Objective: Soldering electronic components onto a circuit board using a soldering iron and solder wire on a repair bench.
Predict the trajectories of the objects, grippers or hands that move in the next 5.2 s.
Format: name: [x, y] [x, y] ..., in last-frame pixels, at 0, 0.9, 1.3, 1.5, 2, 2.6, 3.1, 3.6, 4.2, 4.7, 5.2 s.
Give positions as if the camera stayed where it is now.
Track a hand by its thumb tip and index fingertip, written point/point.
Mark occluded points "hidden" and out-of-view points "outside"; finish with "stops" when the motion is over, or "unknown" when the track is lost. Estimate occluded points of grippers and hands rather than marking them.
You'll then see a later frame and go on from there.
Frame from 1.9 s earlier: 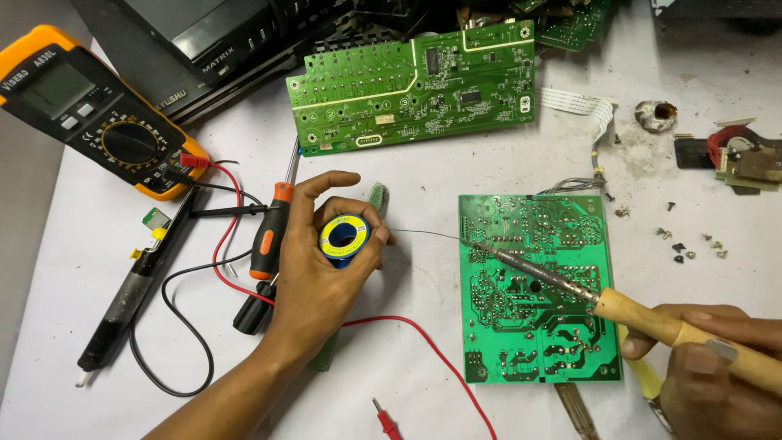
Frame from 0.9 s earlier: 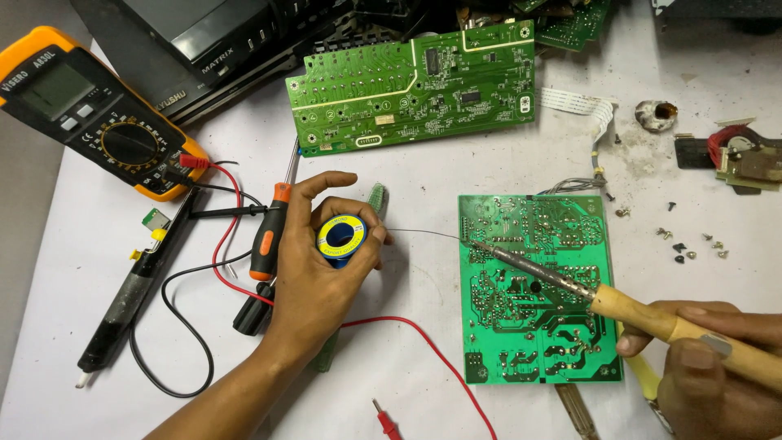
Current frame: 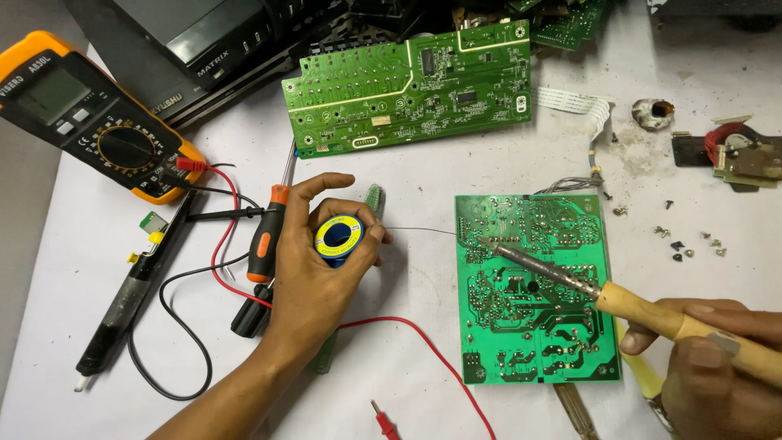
right hand: [698, 317]/[703, 319] [709, 326]/[681, 358] [724, 337]/[717, 314] [717, 327]/[696, 338] [698, 333]/[701, 312] [697, 326]/[700, 323] [697, 323]/[698, 324] [699, 325]/[707, 314] [698, 324]/[706, 314] [695, 321]/[667, 345] [700, 324]/[707, 314]

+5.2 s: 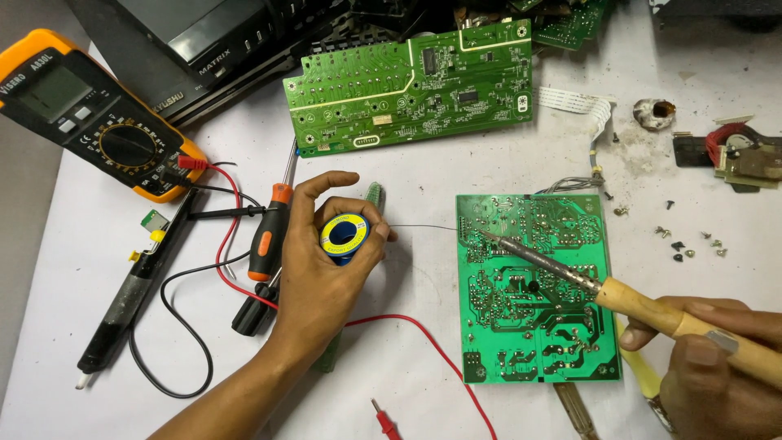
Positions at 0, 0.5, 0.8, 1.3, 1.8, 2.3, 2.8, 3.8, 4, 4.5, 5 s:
soldering iron with wooden handle: [627, 303] [623, 302] [623, 302] [622, 302] [622, 302] [623, 304] [640, 301] [655, 295] [653, 295] [648, 296] [645, 296]
left hand: [383, 226]/[353, 185] [385, 228]/[354, 183] [385, 226]/[354, 184] [385, 226]/[354, 185] [383, 228]/[353, 184] [385, 228]/[354, 184] [383, 228]/[353, 184] [391, 244]/[359, 191] stops
right hand: [700, 324]/[708, 314] [692, 317]/[694, 322] [696, 320]/[685, 327] [696, 316]/[701, 313] [698, 320]/[677, 329] [700, 318]/[705, 316] [721, 332]/[718, 317] [744, 301]/[713, 292] [724, 310]/[703, 327] [727, 304]/[671, 364] [727, 309]/[663, 355]

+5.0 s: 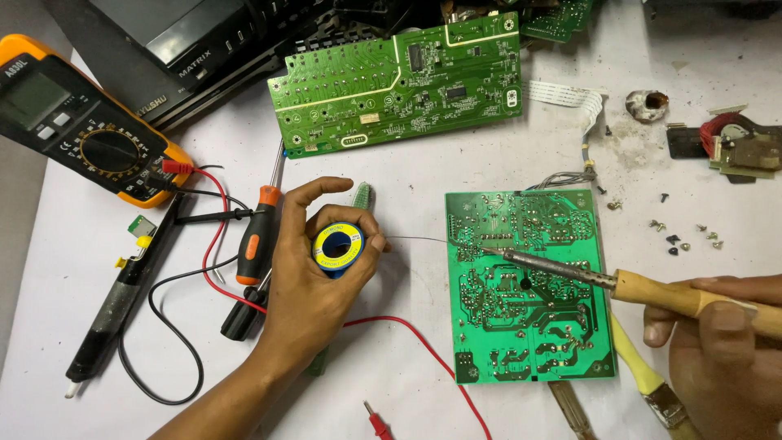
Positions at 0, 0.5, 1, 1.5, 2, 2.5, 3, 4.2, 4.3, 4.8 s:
soldering iron with wooden handle: [640, 291] [637, 290] [633, 289] [634, 289] [631, 291] [630, 292] [630, 292] [621, 325] [630, 320] [631, 312]
right hand: [723, 303]/[659, 351] [722, 300]/[698, 297] [712, 297]/[658, 354] [714, 301]/[674, 346] [716, 305]/[692, 292] [709, 304]/[687, 293] [703, 298]/[677, 319] [694, 350]/[702, 320] [722, 338]/[696, 343] [725, 335]/[709, 310]

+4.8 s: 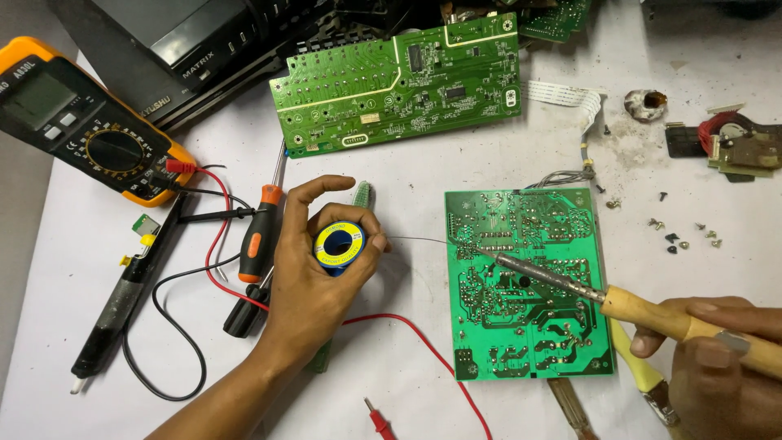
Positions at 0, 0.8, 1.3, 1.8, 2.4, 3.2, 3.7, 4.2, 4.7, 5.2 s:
right hand: [722, 332]/[707, 307] [708, 321]/[704, 322] [701, 329]/[673, 347] [698, 323]/[696, 328] [705, 326]/[702, 322] [711, 332]/[692, 333] [711, 346]/[674, 351] [708, 346]/[683, 337] [714, 339]/[703, 317] [716, 327]/[686, 342]

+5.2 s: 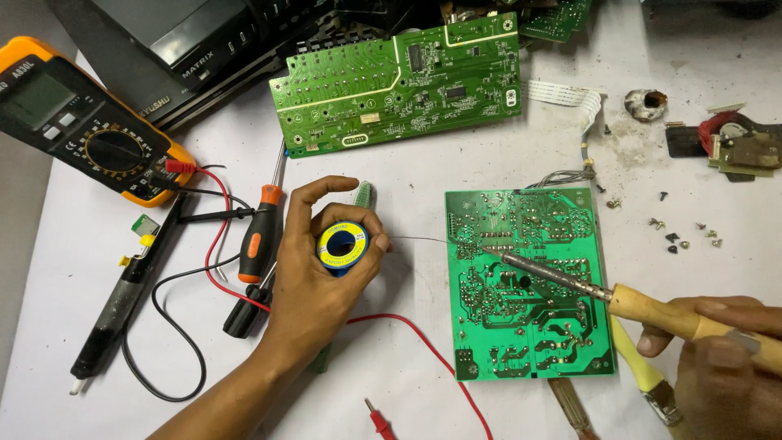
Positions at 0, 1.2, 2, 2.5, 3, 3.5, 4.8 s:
blue solder wire spool with yellow label: [342, 246] [337, 245] [325, 246] [328, 249] [372, 309] [388, 322] [389, 315]
soldering iron with wooden handle: [637, 308] [662, 287] [753, 224] [740, 216] [741, 224] [694, 221] [679, 224]
left hand: [384, 240]/[353, 189] [379, 237]/[348, 189] [365, 234]/[337, 191] [369, 237]/[340, 195] [417, 309]/[397, 253] [428, 330]/[425, 272] [428, 324]/[425, 266]
right hand: [718, 327]/[688, 343] [739, 308]/[693, 350] outside outside/[780, 215] [748, 298]/[762, 283] [691, 299]/[670, 269] [684, 301]/[659, 271]

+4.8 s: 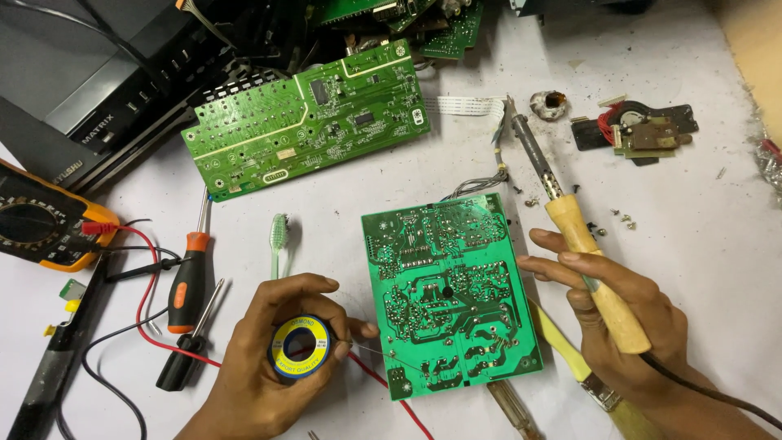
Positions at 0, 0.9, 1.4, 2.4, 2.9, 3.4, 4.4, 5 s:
blue solder wire spool with yellow label: [299, 347] [298, 346] [300, 346] [301, 345] [287, 326] [256, 309] [274, 315] [283, 313]
soldering iron with wooden handle: [567, 219] [566, 219] [569, 217] [621, 235] [638, 245] [651, 252] [618, 277] [600, 292]
left hand: [343, 350]/[331, 293] [340, 348]/[329, 293] [341, 347]/[330, 294] [342, 346]/[332, 292] [329, 320]/[311, 275] [300, 294]/[270, 257] [318, 301]/[292, 265] [326, 305]/[304, 263]
right hand: [579, 291]/[558, 265] [586, 295]/[567, 261] [585, 291]/[561, 255] [671, 313]/[656, 269] unknown

